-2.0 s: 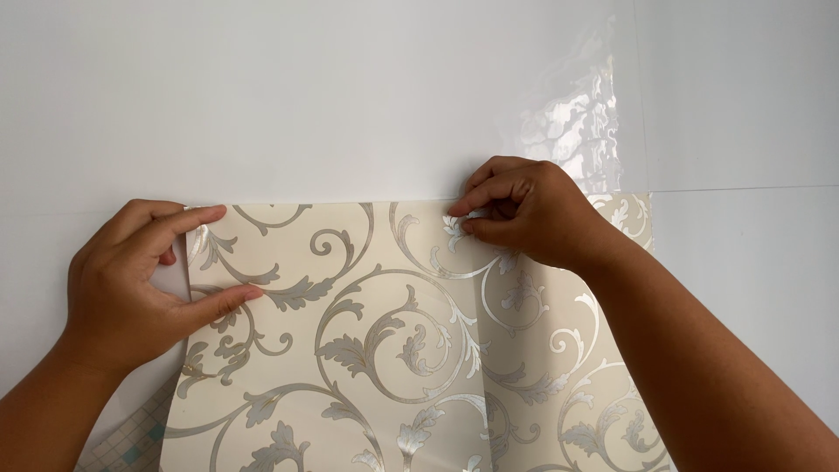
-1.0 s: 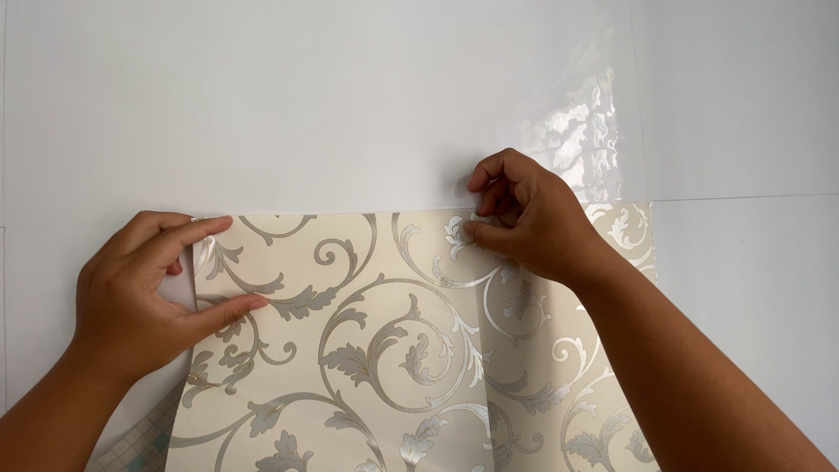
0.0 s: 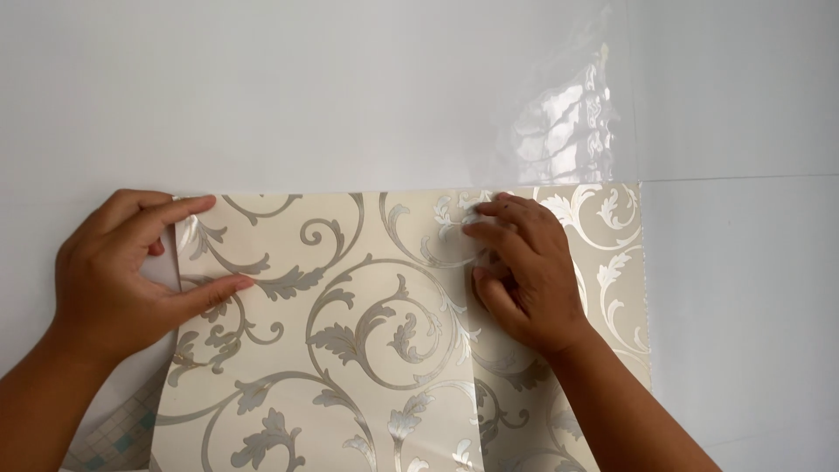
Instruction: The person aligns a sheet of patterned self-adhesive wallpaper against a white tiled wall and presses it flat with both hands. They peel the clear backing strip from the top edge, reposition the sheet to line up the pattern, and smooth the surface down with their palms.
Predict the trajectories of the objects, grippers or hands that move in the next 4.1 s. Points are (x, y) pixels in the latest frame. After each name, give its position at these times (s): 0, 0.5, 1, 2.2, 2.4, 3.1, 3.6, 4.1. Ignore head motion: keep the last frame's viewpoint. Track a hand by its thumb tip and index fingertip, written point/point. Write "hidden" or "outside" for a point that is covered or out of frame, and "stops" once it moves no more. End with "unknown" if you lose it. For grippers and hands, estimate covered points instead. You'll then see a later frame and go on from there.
right hand: (482, 276)/(465, 233) (488, 283)/(454, 245) (450, 357)/(480, 342) (466, 330)/(465, 358) (468, 330)/(467, 360) (456, 329)/(458, 364) (456, 327)/(465, 371) (454, 326)/(468, 371)

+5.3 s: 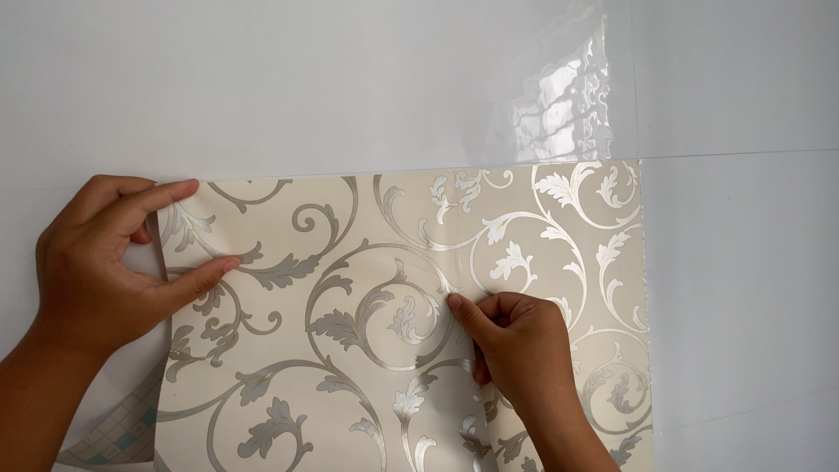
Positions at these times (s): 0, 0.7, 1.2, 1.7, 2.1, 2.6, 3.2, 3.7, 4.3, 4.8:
left hand: (228, 262)/(187, 187) (220, 250)/(192, 188) (231, 256)/(200, 192) (233, 252)/(206, 190) (235, 249)/(209, 190) (233, 249)/(204, 189) (233, 245)/(204, 186) (224, 244)/(196, 186) (226, 246)/(198, 188) (231, 243)/(201, 183)
right hand: (455, 302)/(468, 344) (456, 304)/(471, 347) (465, 268)/(507, 299) (459, 186)/(497, 211) (479, 157)/(495, 209) (488, 160)/(511, 203) (468, 227)/(501, 231) (477, 349)/(453, 293) (474, 363)/(456, 300) (418, 294)/(447, 194)

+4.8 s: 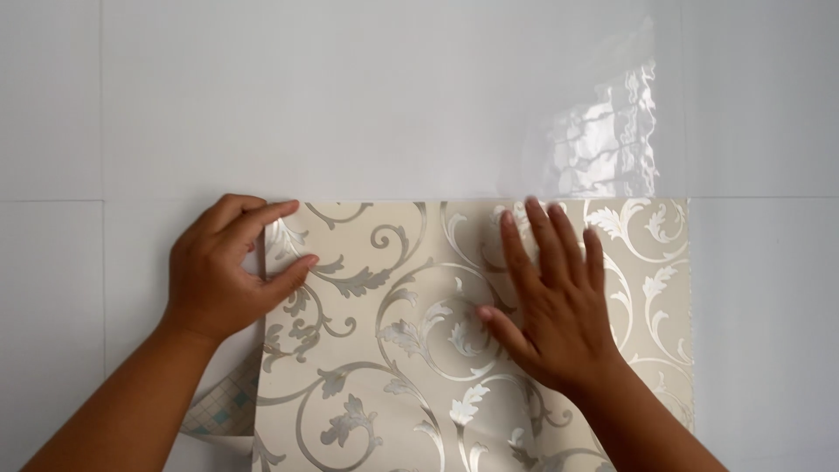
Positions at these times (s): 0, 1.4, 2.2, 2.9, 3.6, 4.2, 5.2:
left hand: (310, 257)/(290, 205) (323, 243)/(304, 202) (480, 260)/(443, 152) (342, 257)/(308, 175) (422, 275)/(416, 193) (332, 290)/(328, 206) (322, 300)/(318, 223)
right hand: (481, 308)/(510, 218) (328, 298)/(344, 196) (507, 229)/(519, 168) (515, 236)/(520, 172) (511, 239)/(518, 176) (509, 238)/(519, 175) (343, 310)/(341, 222)

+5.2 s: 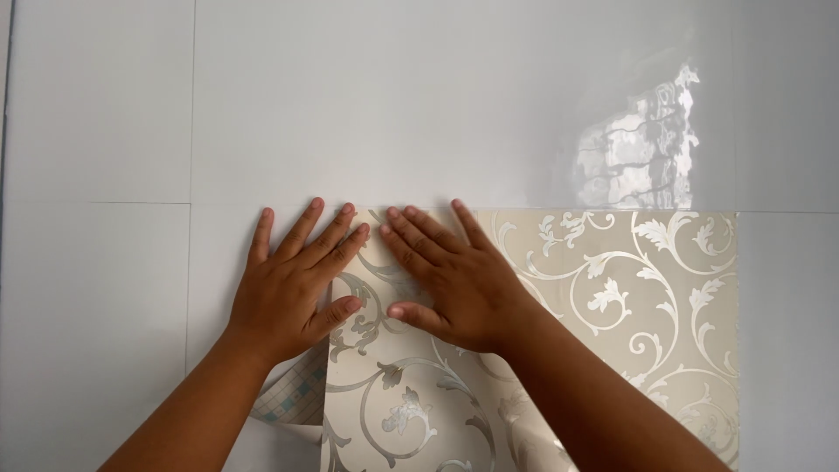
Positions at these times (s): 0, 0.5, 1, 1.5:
right hand: (387, 310)/(385, 225) (487, 326)/(474, 239) (515, 273)/(491, 205) (527, 247)/(588, 181)

